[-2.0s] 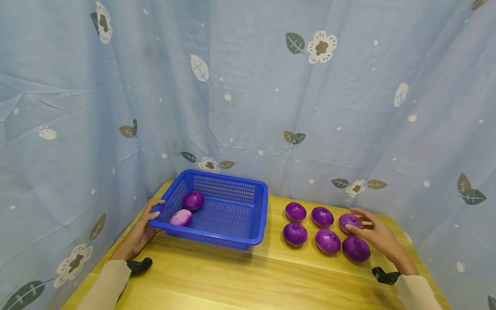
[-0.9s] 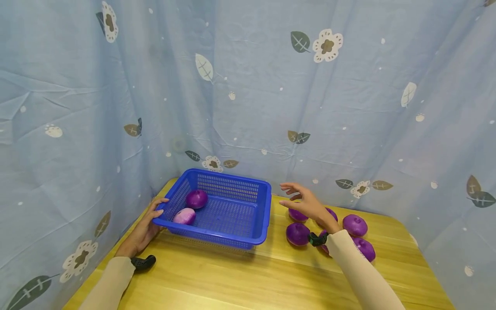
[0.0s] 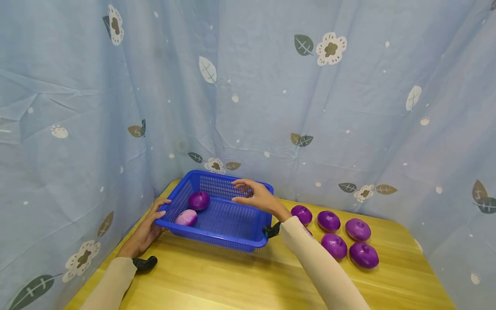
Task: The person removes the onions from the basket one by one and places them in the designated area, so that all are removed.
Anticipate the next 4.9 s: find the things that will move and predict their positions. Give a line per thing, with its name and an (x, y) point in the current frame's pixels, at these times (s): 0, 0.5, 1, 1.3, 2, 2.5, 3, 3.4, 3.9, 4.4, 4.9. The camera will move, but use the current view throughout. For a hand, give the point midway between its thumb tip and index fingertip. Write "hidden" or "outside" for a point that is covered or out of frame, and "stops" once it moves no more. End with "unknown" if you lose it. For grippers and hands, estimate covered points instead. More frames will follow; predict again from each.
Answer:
light purple onion: (187, 219) (187, 219) (187, 219) (187, 219) (187, 219) (186, 220) (190, 220) (187, 219) (188, 220) (192, 221) (199, 212)
right hand: (230, 193) (216, 189) (202, 193) (195, 197) (187, 210) (186, 221) (189, 217) (187, 217) (186, 221) (190, 223) (195, 213)

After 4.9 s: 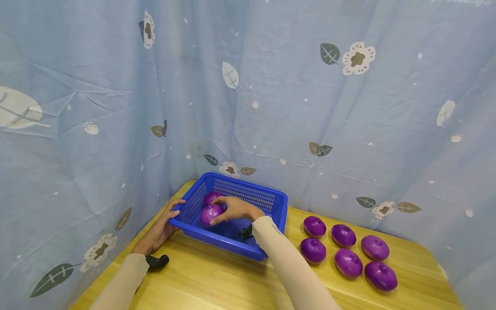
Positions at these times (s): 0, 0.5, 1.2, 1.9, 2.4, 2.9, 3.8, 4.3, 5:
light purple onion: (212, 214) (227, 205) (246, 200) (266, 201) (280, 207) (294, 214) (313, 232) (317, 247) (319, 269)
right hand: (209, 215) (223, 204) (242, 199) (263, 200) (278, 206) (291, 214) (310, 232) (316, 246) (316, 267)

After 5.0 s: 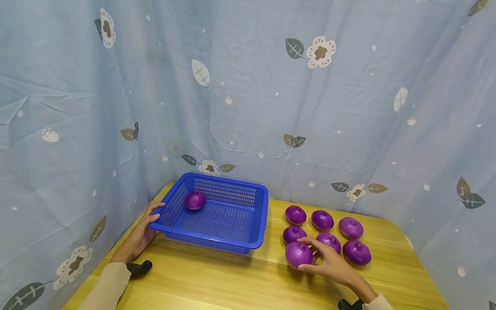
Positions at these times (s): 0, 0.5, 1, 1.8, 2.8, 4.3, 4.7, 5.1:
light purple onion: (299, 255) (299, 264) stops
right hand: (297, 253) (297, 261) (297, 265) (301, 257) (264, 208) (199, 197) (195, 200) (192, 201)

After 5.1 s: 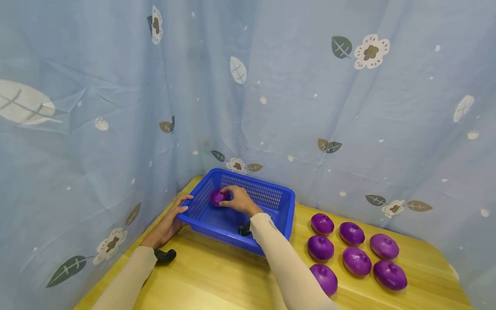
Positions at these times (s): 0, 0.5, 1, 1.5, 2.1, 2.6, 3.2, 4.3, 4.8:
dark purple onion: (220, 198) (214, 204) (210, 212) (207, 217) (217, 212) (234, 201) (253, 198) (281, 205) (293, 212)
right hand: (218, 197) (214, 202) (208, 213) (206, 218) (212, 212) (228, 200) (248, 197) (277, 204) (290, 209)

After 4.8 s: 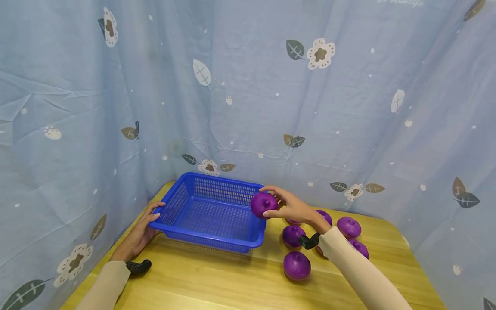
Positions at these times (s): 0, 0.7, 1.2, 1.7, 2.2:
dark purple onion: (264, 205) (287, 220) (306, 234) (319, 249) (327, 262)
right hand: (261, 203) (286, 219) (306, 232) (319, 246) (327, 258)

